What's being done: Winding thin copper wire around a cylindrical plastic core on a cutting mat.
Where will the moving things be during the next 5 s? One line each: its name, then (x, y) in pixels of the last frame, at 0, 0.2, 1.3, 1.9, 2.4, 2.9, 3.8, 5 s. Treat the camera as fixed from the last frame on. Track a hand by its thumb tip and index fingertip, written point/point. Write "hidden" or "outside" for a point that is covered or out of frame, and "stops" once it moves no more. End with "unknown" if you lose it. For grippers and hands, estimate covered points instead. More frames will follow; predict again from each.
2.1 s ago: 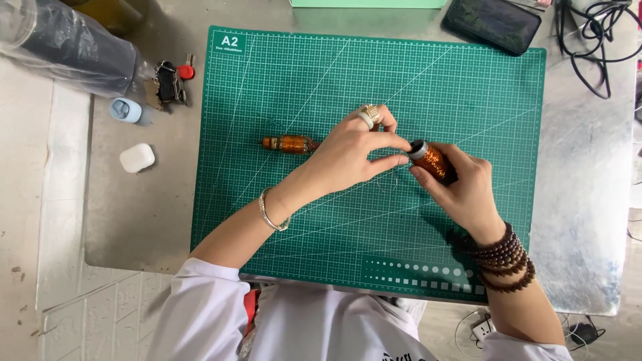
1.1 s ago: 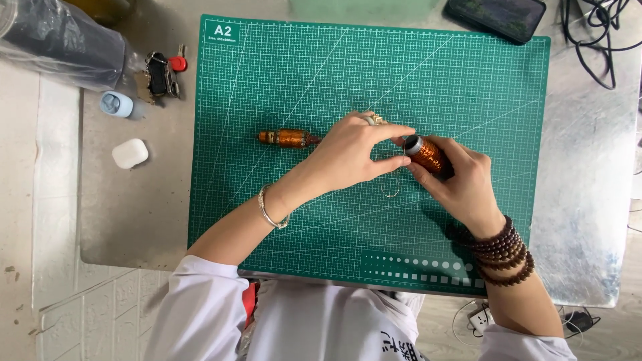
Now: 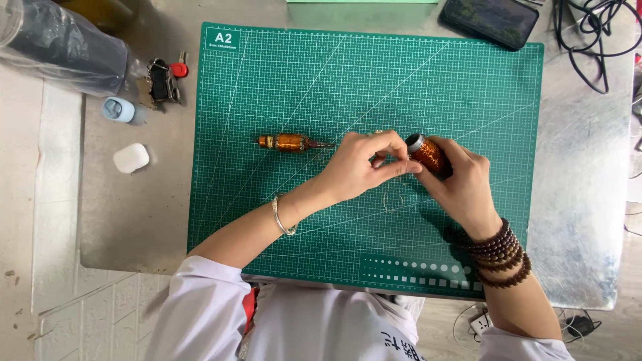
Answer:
grey plastic core wound with copper wire: (429, 155) (432, 153) (437, 153) (440, 150) (443, 149) (433, 178) (414, 163) (436, 161)
left hand: (417, 168)/(407, 162) (416, 161)/(418, 158) (407, 151)/(413, 138) (415, 166)/(407, 168) (408, 163)/(405, 172) (402, 179)/(400, 182) (394, 165)/(386, 166) (400, 141)/(411, 125)
right hand: (411, 163)/(426, 141) (411, 160)/(427, 140) (416, 156)/(434, 138) (417, 154)/(440, 134) (425, 153)/(433, 142) (417, 186)/(410, 163) (401, 168)/(405, 142) (425, 159)/(424, 149)

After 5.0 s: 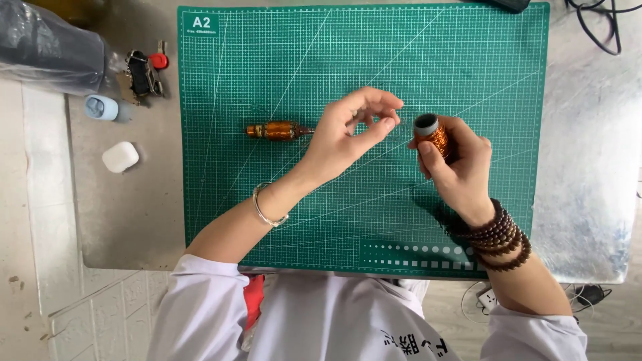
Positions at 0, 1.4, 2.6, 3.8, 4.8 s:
grey plastic core wound with copper wire: (433, 141) (457, 122) (422, 134) (408, 146) (413, 137)
left hand: (393, 122)/(403, 104) (396, 174)/(391, 179) (408, 144)/(412, 110) (404, 165)/(401, 125) (412, 144)/(412, 119)
right hand: (421, 140)/(420, 129) (435, 131)/(451, 94) (420, 137)/(425, 112) (401, 161)/(406, 114) (400, 150)/(412, 119)

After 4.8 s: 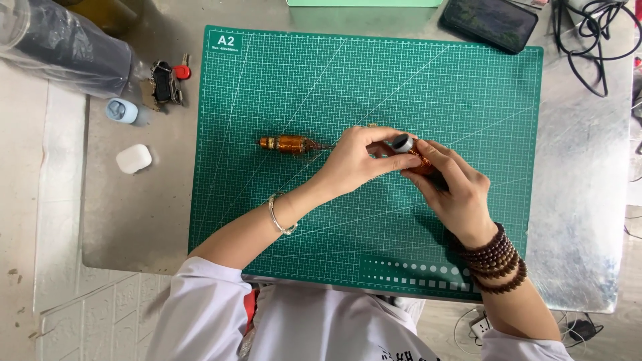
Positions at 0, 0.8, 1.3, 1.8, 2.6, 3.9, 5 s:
grey plastic core wound with copper wire: (418, 157) (445, 148) (464, 145) (421, 201) (428, 197) (450, 178) (426, 213)
left hand: (418, 163)/(418, 141) (413, 174)/(415, 173) (410, 187)/(396, 190) (395, 171)/(382, 178) (399, 172)/(398, 176) (399, 168)/(397, 170) (399, 186)/(398, 190)
right hand: (405, 168)/(418, 141) (431, 160)/(457, 126) (458, 152)/(471, 123) (418, 225)/(408, 186) (424, 215)/(418, 182) (454, 194)/(454, 161) (421, 228)/(406, 200)

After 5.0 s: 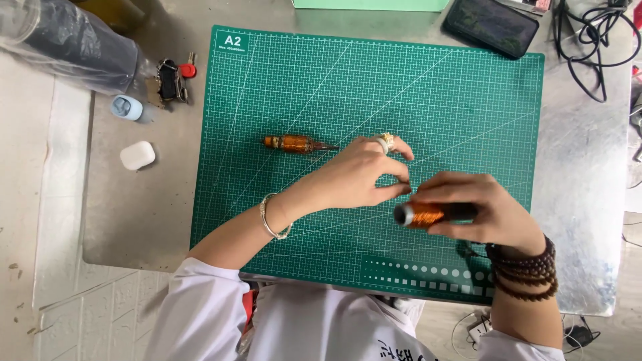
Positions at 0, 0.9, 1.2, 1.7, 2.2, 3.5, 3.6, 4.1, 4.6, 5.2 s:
grey plastic core wound with copper wire: (429, 214) (432, 152) (435, 167) (446, 164) (449, 164) (417, 178) (423, 164) (432, 167) (455, 163) (438, 169)
left hand: (403, 187)/(401, 192) (405, 162)/(410, 151) (413, 170)/(420, 150) (414, 168)/(427, 156) (414, 169)/(412, 174) (400, 180)/(385, 189) (402, 178)/(394, 187) (410, 175)/(411, 168) (412, 161)/(419, 154) (416, 165)/(410, 165)
right hand: (424, 229)/(410, 201) (434, 161)/(443, 129) (450, 159)/(437, 140) (445, 155)/(447, 145) (455, 155)/(448, 147) (404, 195)/(408, 161) (409, 176)/(419, 142) (433, 162)/(418, 146) (460, 152)/(436, 141) (441, 161)/(423, 143)

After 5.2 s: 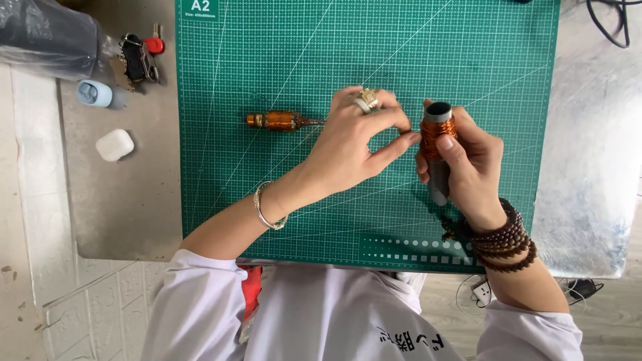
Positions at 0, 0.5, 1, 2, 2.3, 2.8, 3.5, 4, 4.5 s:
grey plastic core wound with copper wire: (437, 140) (424, 146) (442, 133) (428, 134) (425, 134) (437, 133) (439, 148) (404, 182) (409, 138)
left hand: (412, 138)/(406, 138) (403, 162)/(395, 181) (426, 159)/(415, 148) (401, 156)/(398, 152) (397, 159)/(394, 156) (391, 153)/(393, 147) (401, 144)/(400, 146) (386, 152)/(379, 152) (394, 140)/(379, 146)
right hand: (441, 132)/(421, 112) (425, 148)/(420, 111) (443, 130)/(452, 98) (421, 133)/(440, 99) (420, 132)/(436, 101) (437, 128)/(443, 95) (436, 153)/(436, 111) (396, 195)/(391, 178) (395, 149)/(406, 116)

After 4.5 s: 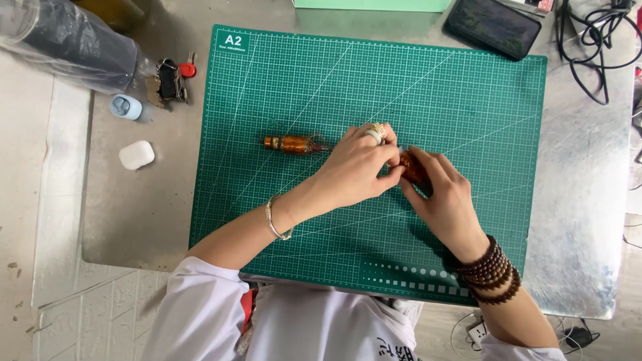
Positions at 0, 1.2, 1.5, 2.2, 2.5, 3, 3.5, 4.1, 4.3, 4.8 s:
grey plastic core wound with copper wire: (413, 168) (435, 169) (435, 174) (442, 169) (442, 169) (455, 165) (461, 166) (461, 169) (457, 170) (452, 166)
left hand: (399, 169)/(385, 173) (411, 164)/(411, 165) (414, 166)/(412, 164) (417, 165)/(426, 156) (417, 178)/(422, 164) (401, 140)/(407, 142) (411, 155)/(413, 152) (412, 171)/(418, 167) (413, 172)/(423, 150) (408, 154)/(419, 143)
right hand: (400, 178)/(411, 149) (422, 171)/(427, 147) (414, 181)/(426, 149) (434, 168)/(434, 148) (434, 168)/(434, 149) (447, 161)/(444, 141) (457, 164)/(451, 143) (452, 170)/(451, 146) (448, 169)/(447, 145) (443, 163)/(444, 142)

